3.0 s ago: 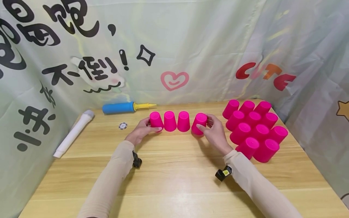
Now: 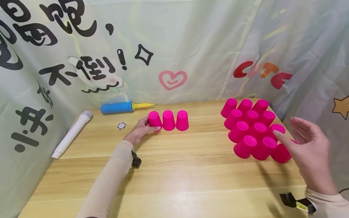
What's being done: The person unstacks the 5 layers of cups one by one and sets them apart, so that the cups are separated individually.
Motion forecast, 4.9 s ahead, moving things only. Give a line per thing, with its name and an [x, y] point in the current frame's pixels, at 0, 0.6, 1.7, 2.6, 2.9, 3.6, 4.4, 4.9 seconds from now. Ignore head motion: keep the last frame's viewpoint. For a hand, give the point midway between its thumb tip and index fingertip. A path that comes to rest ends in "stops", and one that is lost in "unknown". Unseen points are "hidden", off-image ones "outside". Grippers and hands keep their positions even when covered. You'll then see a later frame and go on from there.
pink plastic cup: [182, 121] [182, 121] [183, 120] [208, 110] [211, 109] stops
right hand: [288, 126] [208, 124] [186, 117] [213, 106] [216, 105] [216, 101] [190, 108] [172, 116]

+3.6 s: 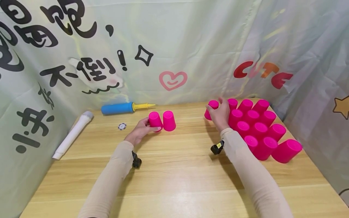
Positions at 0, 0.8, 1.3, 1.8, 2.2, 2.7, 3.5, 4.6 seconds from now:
pink plastic cup: [169, 121] [169, 121] [169, 121] [170, 121] [177, 121] [201, 121] [216, 120] [216, 120]
right hand: [216, 101] [191, 109] [172, 117] [172, 117] [180, 117] [205, 116] [222, 116] [192, 117]

